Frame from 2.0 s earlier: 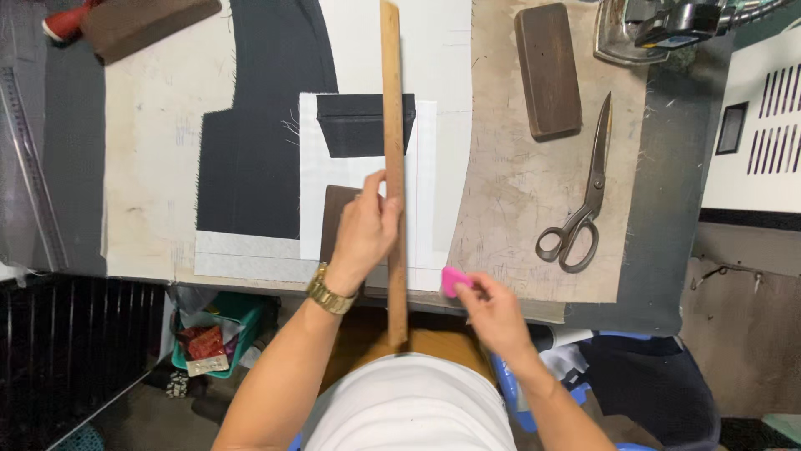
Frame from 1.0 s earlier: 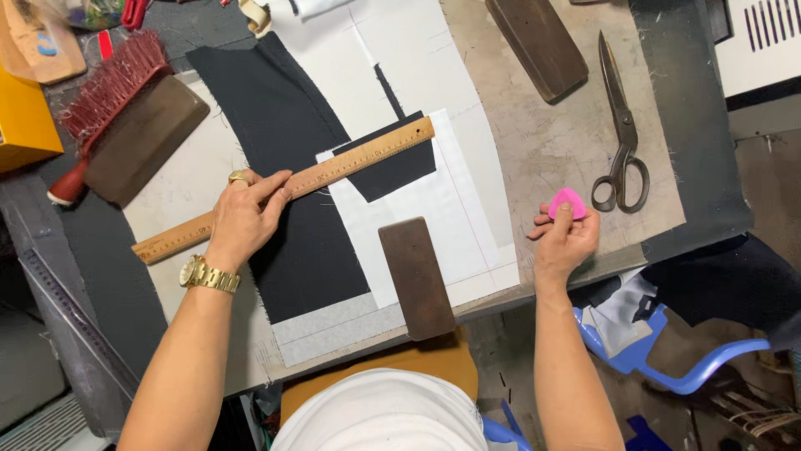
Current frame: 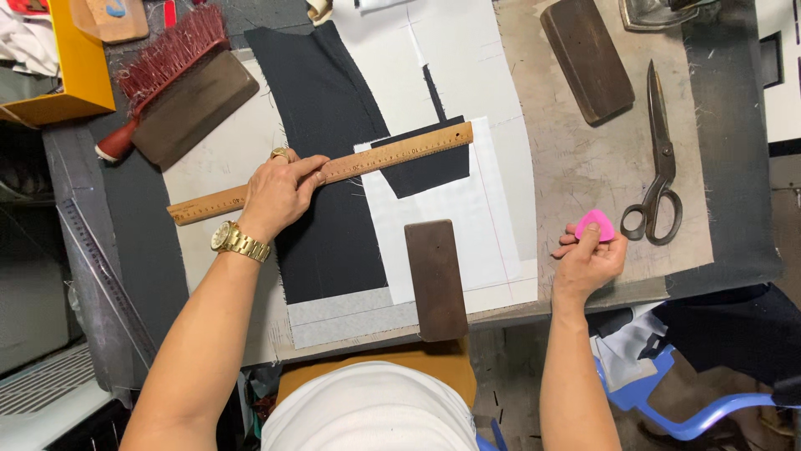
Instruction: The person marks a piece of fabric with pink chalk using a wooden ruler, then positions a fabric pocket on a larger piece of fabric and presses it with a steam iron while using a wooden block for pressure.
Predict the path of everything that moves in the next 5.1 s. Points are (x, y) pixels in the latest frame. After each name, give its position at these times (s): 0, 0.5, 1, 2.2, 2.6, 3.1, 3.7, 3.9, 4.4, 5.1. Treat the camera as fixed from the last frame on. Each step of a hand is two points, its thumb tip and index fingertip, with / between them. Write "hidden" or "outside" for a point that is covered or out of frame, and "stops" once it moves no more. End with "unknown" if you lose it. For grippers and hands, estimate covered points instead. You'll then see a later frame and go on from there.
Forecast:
wooden ruler: (323, 173) (322, 202) (343, 291) (358, 285) (357, 287) (354, 273) (384, 238) stops
pink tailor's chalk: (595, 225) (418, 290) (597, 272) (424, 307) (417, 307) (419, 321) (450, 260) (439, 232) (408, 176) (368, 137)
shorter dark wooden block: (436, 279) (445, 280) (609, 274) stops
left hand: (322, 176)/(324, 162) (325, 209)/(329, 192) (363, 304)/(367, 292) (359, 303)/(364, 290) (358, 302)/(364, 291) (345, 294)/(344, 276) (383, 264)/(378, 252) stops
right hand: (594, 223)/(592, 228) (414, 294)/(418, 290) (595, 278)/(596, 264) (423, 315)/(422, 313) (413, 314)/(416, 317) (417, 325)/(423, 332) (451, 262)/(453, 258) (440, 237)/(445, 228) (409, 179)/(411, 171) (371, 140)/(373, 147)

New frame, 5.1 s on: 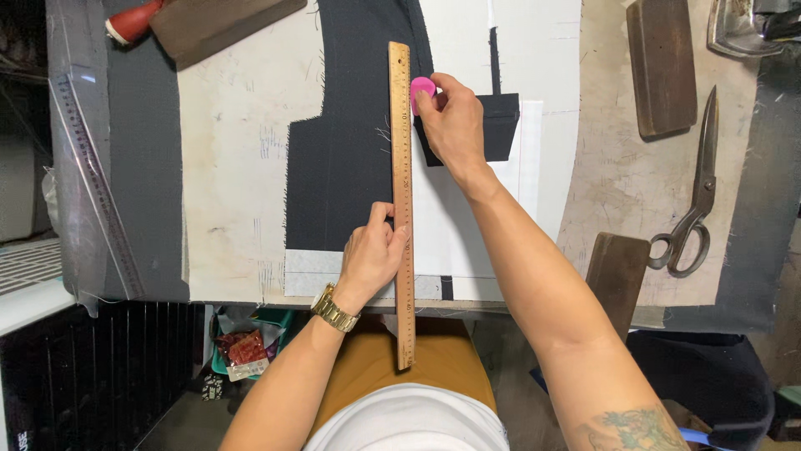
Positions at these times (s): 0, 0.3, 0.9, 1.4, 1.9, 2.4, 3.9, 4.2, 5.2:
wooden ruler: (403, 207) (403, 205) (318, 179) (309, 200) (309, 200) (309, 200) (309, 200) (306, 196) (326, 207)
pink tailor's chalk: (422, 91) (422, 171) (498, 298) (531, 295) (548, 347) (549, 401) (611, 371) (603, 295) (576, 318)
shorter dark wooden block: (616, 286) (616, 286) (616, 286) (616, 286) (616, 286) (616, 286) (616, 286) (611, 286) (637, 234)
left hand: (402, 229)/(396, 218) (403, 230)/(396, 219) (389, 251)/(389, 222) (451, 309)/(452, 302) (457, 343)/(445, 343) (475, 291)/(470, 292) (439, 323)/(445, 330) (313, 233)/(282, 220) (369, 258)/(366, 247)
right hand: (424, 95)/(424, 104) (412, 176)/(414, 172) (498, 304)/(500, 296) (532, 302)/(533, 297) (547, 355)/(551, 347) (551, 412)/(557, 401) (609, 376)/(602, 375) (596, 296)/(597, 287) (570, 323)/(566, 302)

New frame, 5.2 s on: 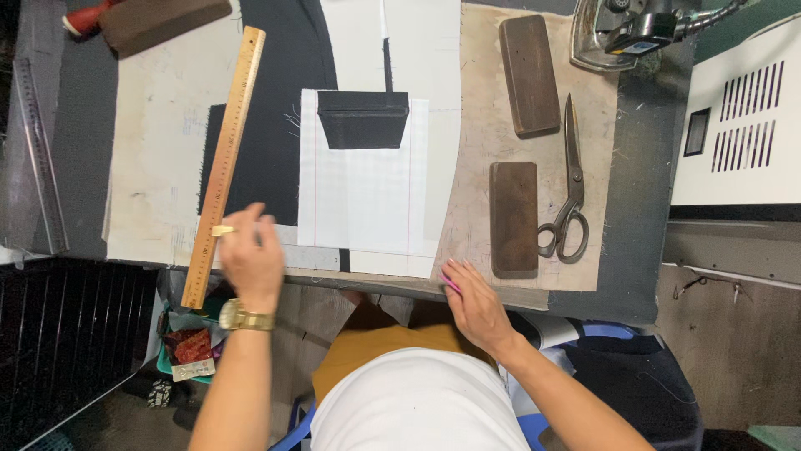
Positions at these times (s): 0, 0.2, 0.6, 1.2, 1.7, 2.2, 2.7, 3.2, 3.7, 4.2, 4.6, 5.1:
wooden ruler: (223, 167) (222, 174) (206, 190) (354, 332) (373, 359) (377, 364) (378, 359) (377, 359) (378, 355) (381, 348) (381, 347) (293, 356)
pink tailor's chalk: (451, 283) (478, 269) (467, 250) (433, 221) (410, 222) (402, 227) (397, 225) (398, 223) (410, 217) (401, 212) (396, 217) (379, 209)
left hand: (264, 217)/(262, 209) (217, 232)/(192, 225) (211, 289)/(205, 275) (374, 304)/(363, 279) (395, 311)/(380, 284) (396, 313)/(380, 284) (396, 311)/(381, 283) (395, 310)/(380, 283) (396, 305)/(381, 280) (399, 300)/(384, 276) (399, 301)/(384, 277) (310, 301)/(291, 278)
right hand: (446, 288)/(442, 269) (473, 274)/(472, 273) (458, 250)/(459, 255) (426, 229)/(428, 228) (410, 227)/(406, 223) (403, 231)/(400, 226) (399, 231)/(400, 224) (401, 228)/(400, 222) (415, 223)/(413, 218) (403, 217)/(402, 211) (401, 218)/(400, 215) (380, 213)/(381, 206)

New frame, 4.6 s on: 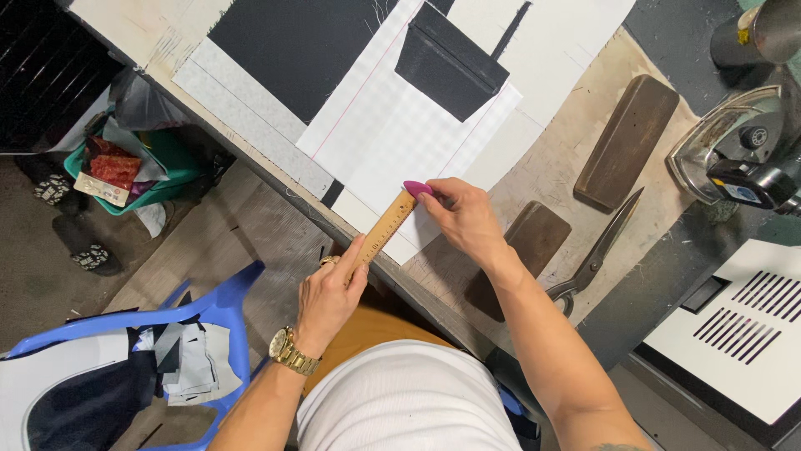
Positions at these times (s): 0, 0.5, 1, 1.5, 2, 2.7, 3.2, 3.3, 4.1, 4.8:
wooden ruler: (318, 304) (227, 256) (216, 256) (211, 257) (223, 245) (180, 169) (319, 130) (321, 130) (324, 118) (325, 118)
pink tailor's chalk: (417, 189) (406, 169) (338, 126) (335, 129) (337, 106) (409, 120) (461, 251) (440, 256) (445, 248) (445, 246)
left hand: (361, 270)/(363, 237) (273, 210)/(269, 175) (266, 207)/(267, 171) (265, 207)/(266, 170) (273, 196)/(272, 162) (165, 119)/(148, 95) (304, 132)/(269, 96) (356, 166)/(323, 128) (354, 161)/(322, 117) (355, 160)/(323, 116)
right hand: (421, 194)/(421, 189) (405, 174)/(410, 168) (337, 131)/(342, 122) (339, 135)/(342, 131) (336, 112)/(340, 106) (407, 125)/(412, 127) (453, 252)/(453, 240) (437, 257)/(438, 240) (440, 250)/(443, 234) (440, 248)/(442, 234)

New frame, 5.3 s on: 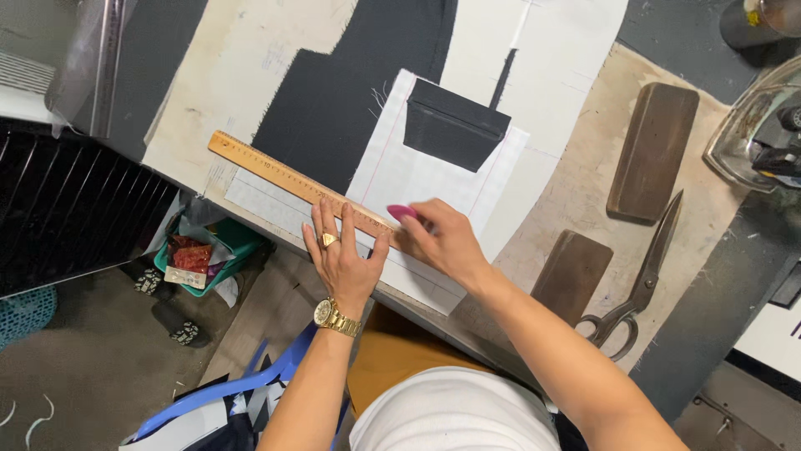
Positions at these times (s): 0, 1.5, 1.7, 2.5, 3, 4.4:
wooden ruler: (340, 209) (349, 228) (350, 223) (350, 224) (349, 224) (338, 219)
pink tailor's chalk: (400, 213) (492, 317) (491, 312) (494, 309) (492, 309) (337, 200)
left hand: (383, 232)/(348, 205) (385, 250)/(350, 222) (386, 247)/(350, 218) (387, 245)/(348, 216) (386, 245)/(349, 217) (381, 243)/(339, 218)
right hand: (398, 219)/(400, 214) (489, 321)/(486, 306) (490, 316)/(489, 304) (489, 313)/(490, 303) (490, 313)/(490, 303) (339, 205)/(340, 203)

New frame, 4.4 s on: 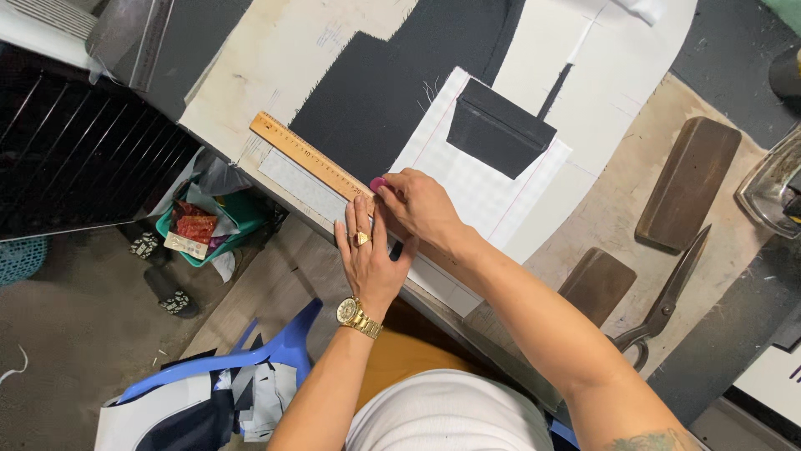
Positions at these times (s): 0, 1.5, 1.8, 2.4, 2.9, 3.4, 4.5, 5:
wooden ruler: (369, 204) (241, 113) (230, 77) (230, 77) (230, 77) (230, 77) hidden hidden
pink tailor's chalk: (378, 184) (559, 285) (475, 247) hidden hidden hidden hidden hidden
black and white garment panel: (478, 123) (478, 123) (478, 123) (478, 123) (478, 123) (446, 163) (439, 195) (448, 206)
small black and white pocket piece: hidden outside outside outside outside outside (501, 104) (485, 122)
left hand: (415, 234)/(379, 203) (239, 157)/(230, 141) (260, 89)/(267, 83) outside outside (296, 159)/(296, 151) (481, 144)/(502, 135) (544, 123)/(558, 108)
right hand: (380, 190)/(380, 188) (563, 293)/(550, 293) (482, 252)/(475, 242) (490, 192)/(499, 195) (539, 286)/(552, 294) (470, 302)/(455, 317) (474, 238)/(482, 236) (475, 212)/(510, 209)

